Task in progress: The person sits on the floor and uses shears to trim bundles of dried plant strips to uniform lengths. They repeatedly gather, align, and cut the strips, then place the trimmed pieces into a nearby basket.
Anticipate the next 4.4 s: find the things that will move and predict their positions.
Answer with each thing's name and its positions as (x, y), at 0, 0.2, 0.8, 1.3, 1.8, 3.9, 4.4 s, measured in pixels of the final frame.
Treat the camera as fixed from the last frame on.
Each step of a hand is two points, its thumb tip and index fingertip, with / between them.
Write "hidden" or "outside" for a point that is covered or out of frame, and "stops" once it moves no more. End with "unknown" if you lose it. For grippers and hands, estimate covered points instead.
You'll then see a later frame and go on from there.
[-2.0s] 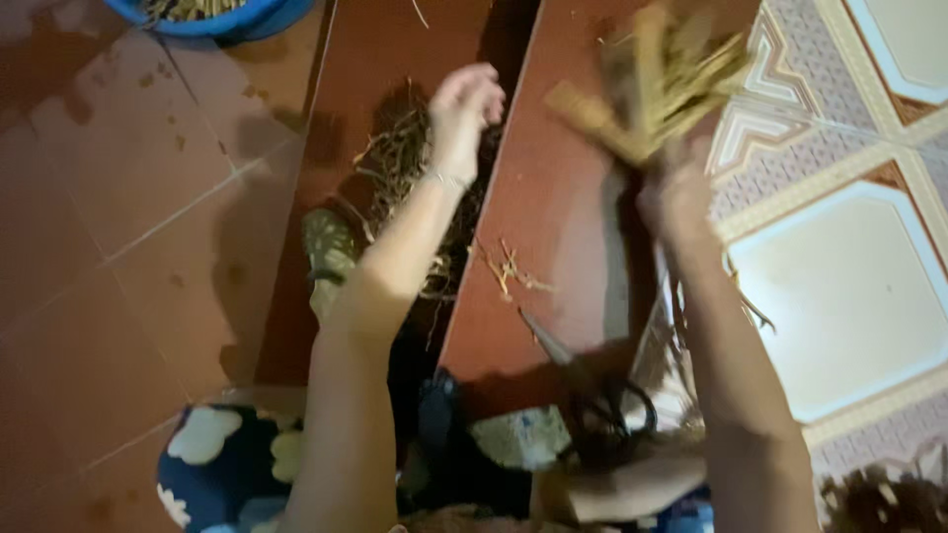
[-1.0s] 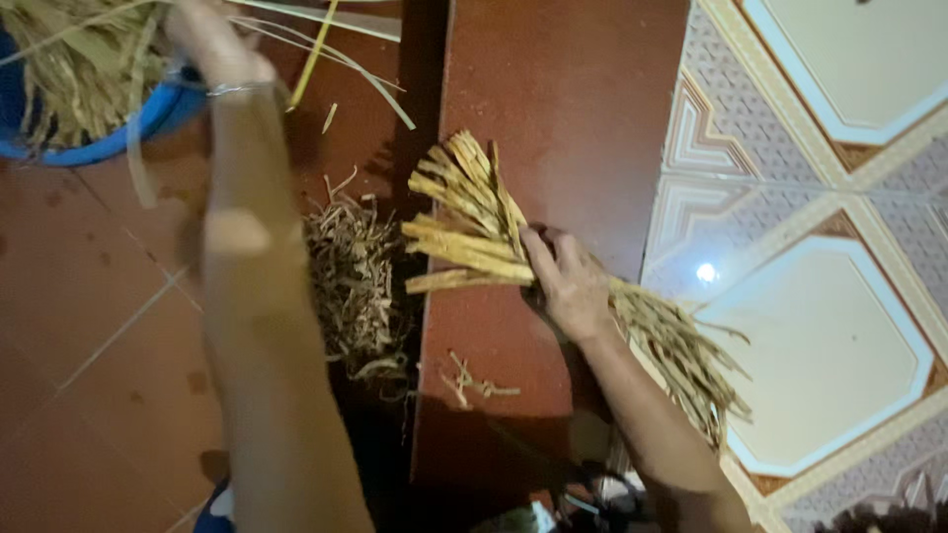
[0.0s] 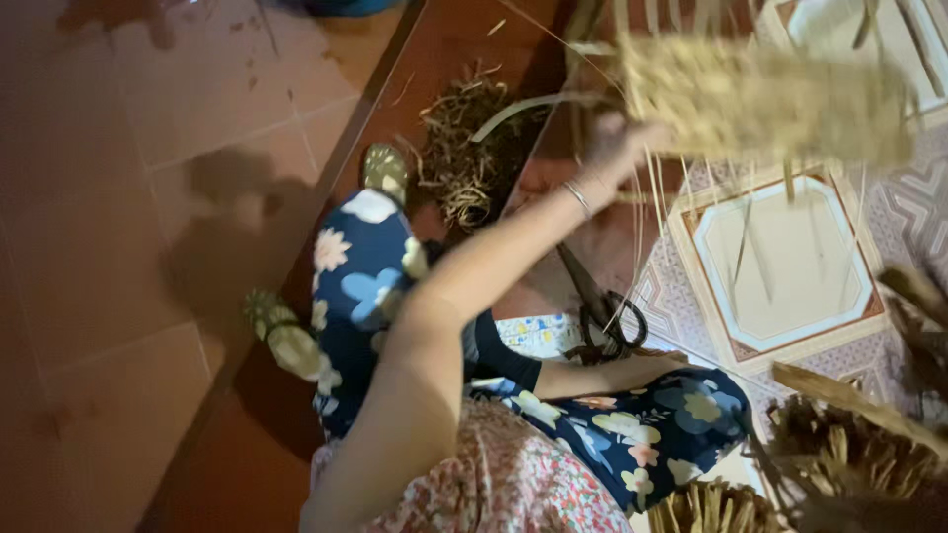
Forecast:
bundle of tan dried plant strips: hidden hidden hidden (737, 331) (772, 363) hidden outside
partly woven basket on yellow wire frame: (755, 101) (770, 179) (764, 219) (774, 211) (774, 211) (679, 193) (664, 185)
left hand: (667, 125)/(666, 130) (667, 173)/(651, 188) (706, 229)/(655, 156) (703, 261)/(736, 249) (683, 229)/(694, 232) (586, 216)/(576, 196) (560, 208)/(564, 178)
right hand: (891, 344)/(923, 296) (795, 307)/(788, 264) (757, 271)/(734, 228) (747, 333)/(730, 283) (808, 388)/(820, 357) outside (756, 463)/(768, 452)

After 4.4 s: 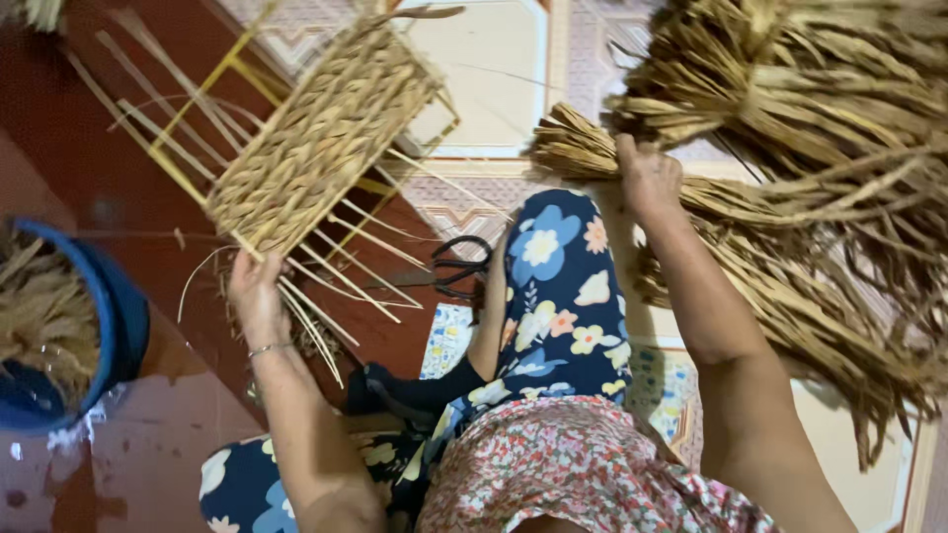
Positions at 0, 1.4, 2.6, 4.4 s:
bundle of tan dried plant strips: (696, 192) (646, 189) stops
partly woven basket on yellow wire frame: (318, 136) (325, 150) (363, 117) (465, 35)
left hand: (279, 255)/(258, 236) (253, 267)/(184, 230) (245, 203)/(263, 221) unknown
right hand: (630, 165)/(624, 149) (455, 117)/(452, 74) (466, 43)/(472, 57) (303, 167)/(301, 138)

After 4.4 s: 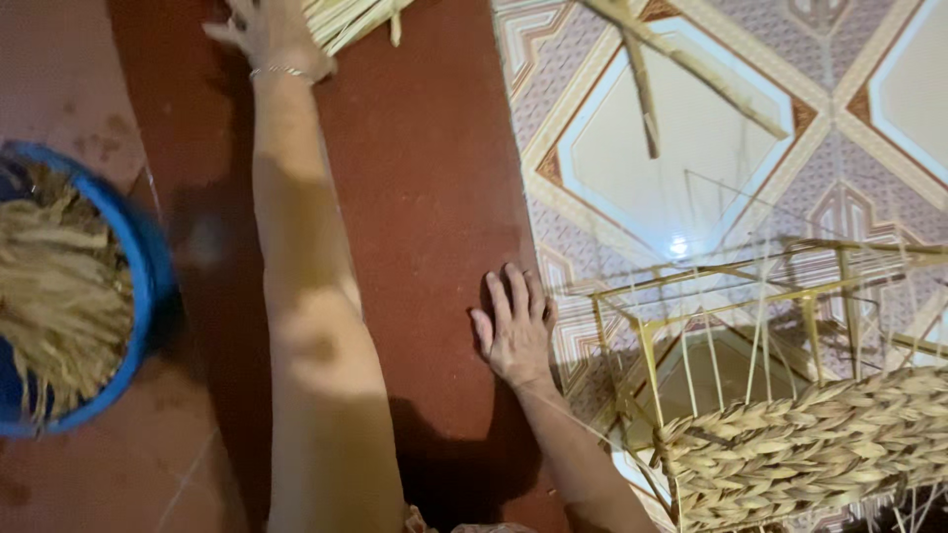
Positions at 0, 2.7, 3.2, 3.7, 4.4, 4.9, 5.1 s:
bundle of thin pale sticks: hidden (552, 183) hidden hidden outside outside (423, 485)
black-handled shears: hidden hidden hidden outside outside (671, 532) (662, 517)
right hand: (476, 313)/(493, 275) (496, 322)/(516, 282) (519, 382)/(523, 352) (569, 525)/(578, 508) (643, 464)/(682, 453) (656, 451)/(683, 447) (652, 443)/(675, 437)

